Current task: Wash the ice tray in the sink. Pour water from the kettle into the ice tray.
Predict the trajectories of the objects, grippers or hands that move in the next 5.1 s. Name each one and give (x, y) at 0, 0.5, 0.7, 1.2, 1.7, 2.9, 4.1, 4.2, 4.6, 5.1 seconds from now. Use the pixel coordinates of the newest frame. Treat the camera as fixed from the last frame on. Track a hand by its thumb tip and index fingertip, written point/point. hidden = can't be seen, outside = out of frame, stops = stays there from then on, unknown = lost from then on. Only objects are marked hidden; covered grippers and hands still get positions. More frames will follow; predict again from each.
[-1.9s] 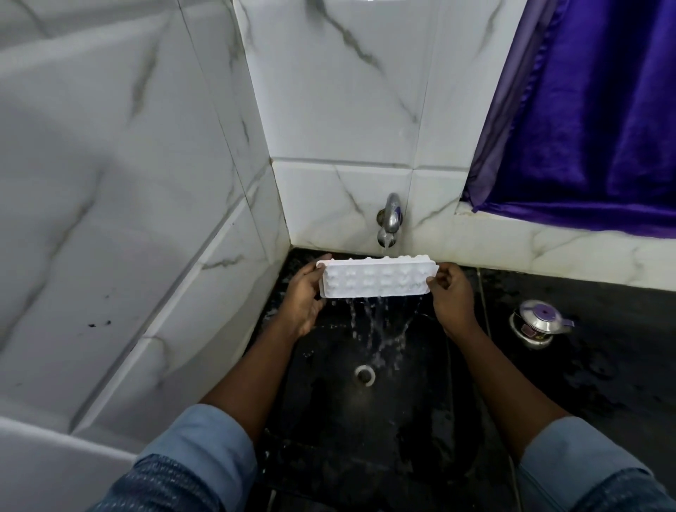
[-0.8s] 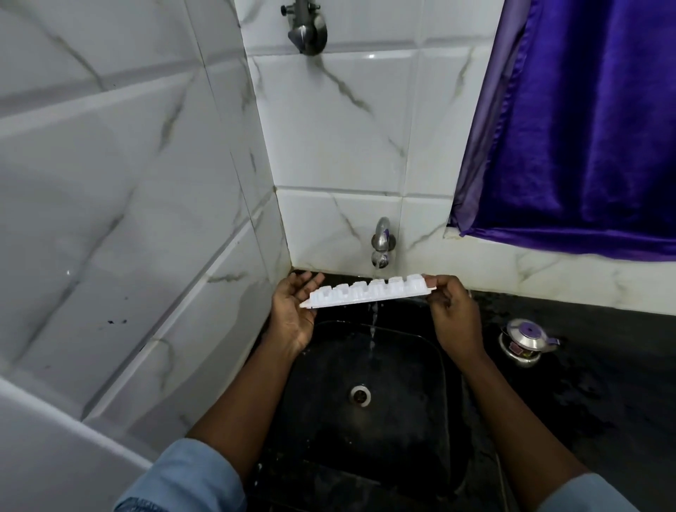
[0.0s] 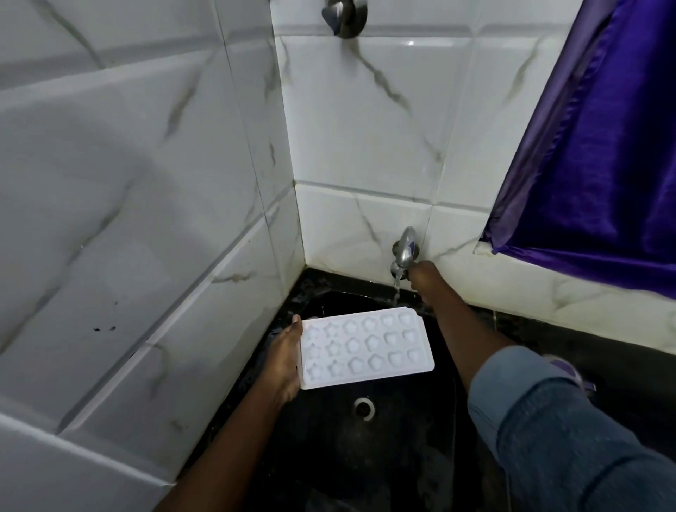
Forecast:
white ice tray: (364, 347) (353, 339) (354, 338) (376, 352) (395, 389) (410, 335) (438, 393) (443, 391) (468, 394) (474, 400)
left hand: (299, 316)/(321, 330) (288, 311)/(315, 322) (289, 308)/(314, 320) (311, 308)/(333, 325) (327, 338)/(361, 354) (310, 304)/(352, 303) (378, 339)/(400, 361) (379, 338)/(402, 359) (405, 338)/(434, 358) (407, 347)/(441, 370)
right hand: (401, 263)/(405, 273) (403, 266)/(402, 272) (431, 271)/(418, 273) (432, 332)/(420, 335) (469, 384)/(453, 384) (506, 359)/(505, 339) (543, 382)/(534, 385) (574, 380)/(569, 382) (601, 364)/(589, 379) (578, 367)/(572, 389)

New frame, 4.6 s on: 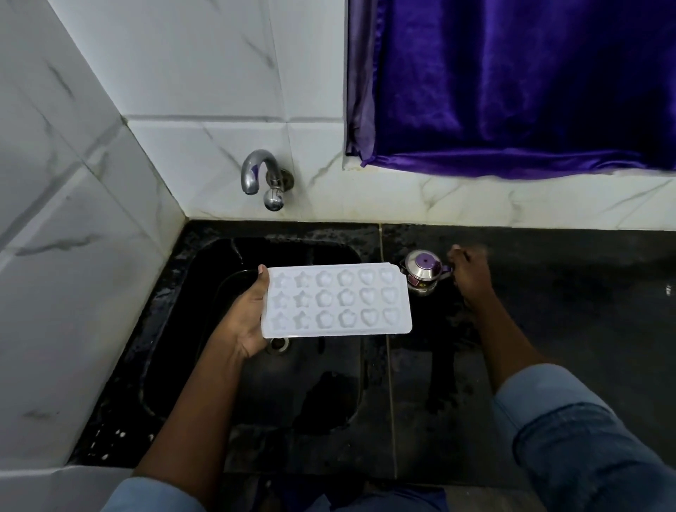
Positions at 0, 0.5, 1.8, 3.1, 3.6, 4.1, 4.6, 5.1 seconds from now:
white ice tray: (336, 301) (342, 305) (313, 326) (305, 331) (302, 329) (302, 328) stops
small steel kettle: (423, 271) (423, 271) (415, 266) (402, 277) (397, 272) (396, 269) stops
left hand: (266, 265)/(304, 277) (270, 273)/(312, 287) (229, 291)/(281, 301) (219, 293)/(272, 301) (218, 290)/(269, 299) (217, 289)/(268, 297) (216, 285)/(268, 294) (214, 283)/(266, 291)
right hand: (454, 247)/(447, 263) (438, 255)/(435, 275) (424, 223)/(425, 246) (392, 228)/(406, 253) (384, 228)/(405, 247) (381, 225)/(412, 243) stops

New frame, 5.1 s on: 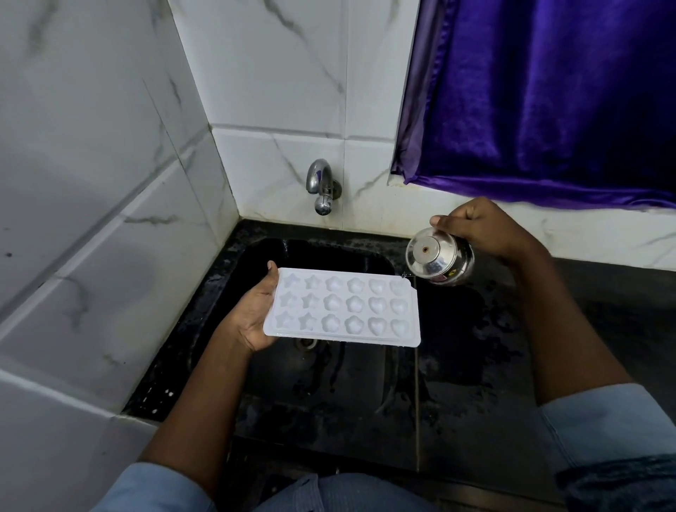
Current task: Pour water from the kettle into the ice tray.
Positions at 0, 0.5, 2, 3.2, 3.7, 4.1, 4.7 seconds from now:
small steel kettle: (439, 258) (437, 258) (424, 250) (402, 249) stops
right hand: (430, 222)/(455, 242) (428, 220)/(446, 241) (413, 212)/(432, 237) (386, 210)/(416, 230) (385, 208)/(420, 229) (386, 208)/(409, 232) (382, 209)/(420, 227)

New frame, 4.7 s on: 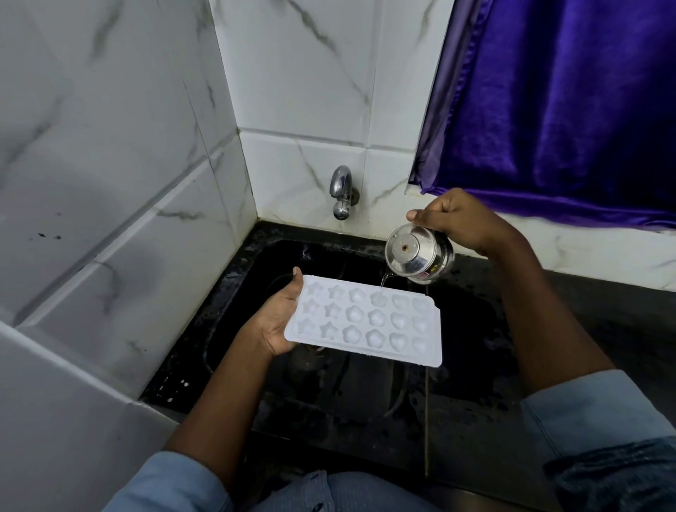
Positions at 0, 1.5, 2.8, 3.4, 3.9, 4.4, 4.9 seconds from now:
small steel kettle: (418, 252) (398, 246) (373, 242) (373, 240) (354, 240) (346, 237) (345, 234)
right hand: (406, 214)/(441, 234) (385, 208)/(412, 230) (358, 203)/(393, 223) (357, 201)/(390, 222) (342, 203)/(375, 217) (335, 200)/(368, 214) (334, 197)/(370, 209)

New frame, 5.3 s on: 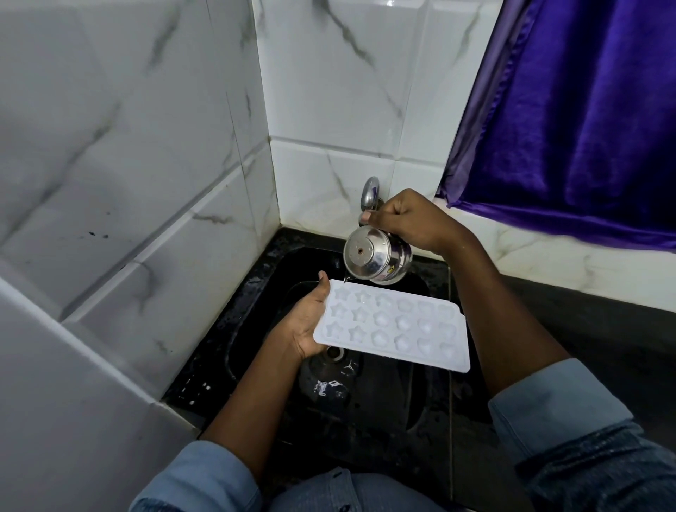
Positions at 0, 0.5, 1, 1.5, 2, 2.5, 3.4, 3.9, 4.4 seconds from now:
white ice tray: (393, 324) (391, 321) (390, 322) (388, 321) (381, 319) (382, 319) stops
small steel kettle: (376, 254) (374, 257) (372, 258) (375, 259) (386, 265) (387, 261) (406, 261) stops
left hand: (324, 271)/(363, 294) (323, 269)/(362, 291) (322, 269)/(361, 290) (319, 269)/(359, 290) (312, 270)/(352, 290) stops
right hand: (363, 218)/(397, 236) (358, 221)/(397, 237) (356, 221)/(395, 237) (362, 222)/(402, 238) (373, 230)/(409, 243) (375, 226)/(413, 241) (390, 223)/(431, 241) stops

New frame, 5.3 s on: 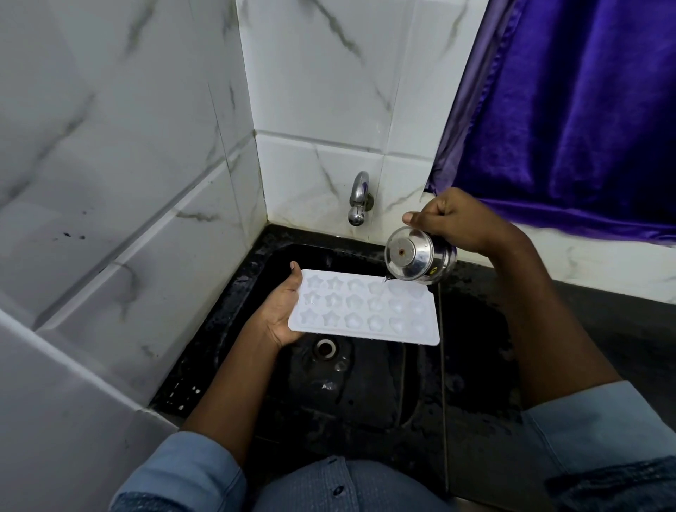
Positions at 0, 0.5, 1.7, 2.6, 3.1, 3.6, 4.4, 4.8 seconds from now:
white ice tray: (365, 306) (362, 308) (360, 314) (356, 314) (355, 313) stops
small steel kettle: (418, 254) (421, 256) (436, 264) (438, 266) (441, 266) (453, 268) stops
right hand: (404, 217)/(435, 239) (406, 218)/(441, 239) (421, 226)/(459, 247) (422, 228)/(453, 251) (425, 228)/(460, 251) (436, 230)/(464, 255) (441, 232)/(476, 255) (441, 229)/(478, 252)

